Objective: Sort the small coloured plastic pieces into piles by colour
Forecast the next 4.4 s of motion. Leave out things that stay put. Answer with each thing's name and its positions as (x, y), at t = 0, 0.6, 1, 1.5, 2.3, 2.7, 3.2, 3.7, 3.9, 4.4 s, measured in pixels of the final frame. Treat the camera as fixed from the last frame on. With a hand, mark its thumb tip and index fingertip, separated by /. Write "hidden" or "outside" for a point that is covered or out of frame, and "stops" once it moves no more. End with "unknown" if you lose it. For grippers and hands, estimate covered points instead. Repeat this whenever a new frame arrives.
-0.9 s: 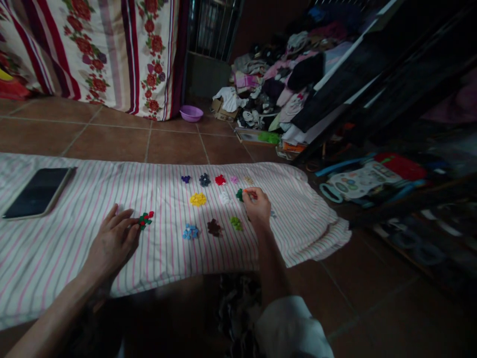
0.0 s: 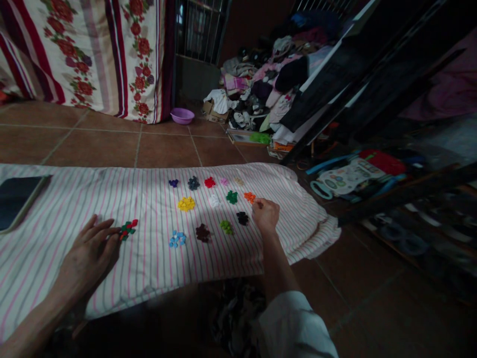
small red plastic piece: hidden hidden hidden (112, 234) (112, 237) (110, 236) (121, 218) (211, 187) (214, 178) (214, 177)
left hand: (117, 239)/(120, 232) (115, 238)/(119, 232) (112, 234)/(119, 231) (107, 234)/(114, 233) (107, 237)/(114, 235) (102, 237)/(109, 236) (101, 235)/(107, 237) (107, 229)/(116, 228) (107, 229)/(118, 228) (104, 229)/(112, 227)
right hand: (257, 204)/(253, 204) (261, 206)/(254, 204) (240, 196)/(233, 194) (151, 222)/(144, 226) (116, 232)/(113, 234) (108, 236)/(110, 239) (122, 219)/(119, 221) (210, 189)/(210, 187) (216, 180)/(214, 179) (216, 177)/(213, 176)

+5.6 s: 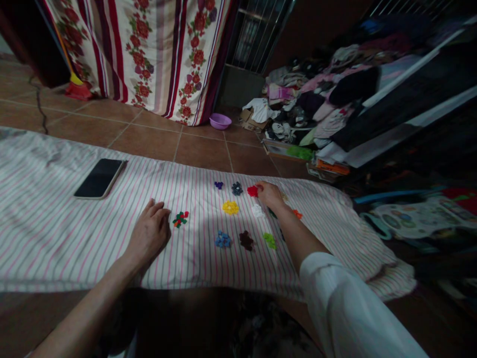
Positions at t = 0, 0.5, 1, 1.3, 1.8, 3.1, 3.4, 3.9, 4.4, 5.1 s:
small red plastic piece: (186, 213) (186, 213) (186, 213) (186, 213) (186, 213) (184, 213) (183, 214) (191, 211) (229, 196) (255, 187)
right hand: (259, 190)/(253, 187) (249, 197)/(251, 186) (249, 195)/(248, 187) (248, 195)/(248, 186) (248, 195)/(248, 185) (191, 215)/(184, 214) (191, 215)/(186, 216) (197, 215)/(194, 213) (233, 199)/(229, 195) (260, 189)/(253, 186)

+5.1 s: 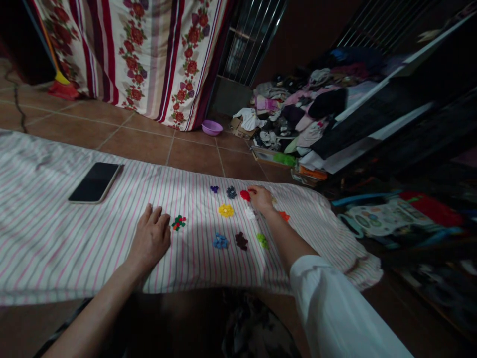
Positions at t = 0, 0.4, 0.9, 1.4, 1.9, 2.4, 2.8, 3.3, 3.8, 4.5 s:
small beige plastic piece: hidden hidden hidden hidden hidden (183, 227) (184, 227) (198, 225) (250, 209) (269, 203)
right hand: (253, 193)/(247, 191) (250, 193)/(244, 192) (248, 194)/(243, 194) (240, 191)/(234, 189) (192, 221)/(188, 224) (186, 227)/(185, 229) (185, 228)/(184, 228) (201, 230)/(197, 230) (253, 213)/(247, 210) (272, 207)/(266, 206)

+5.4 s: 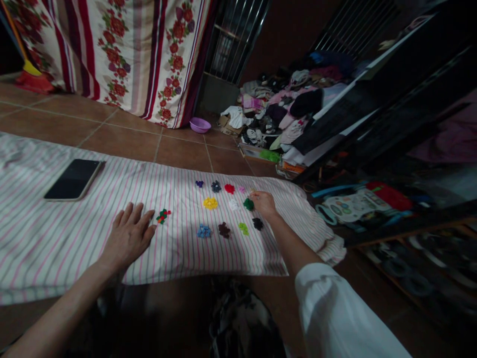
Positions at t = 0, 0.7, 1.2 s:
left hand: (153, 225)/(152, 212) (162, 227)/(156, 209) (171, 224)/(167, 208)
right hand: (253, 196)/(249, 198) (190, 202)/(183, 201) (179, 214)/(172, 215)

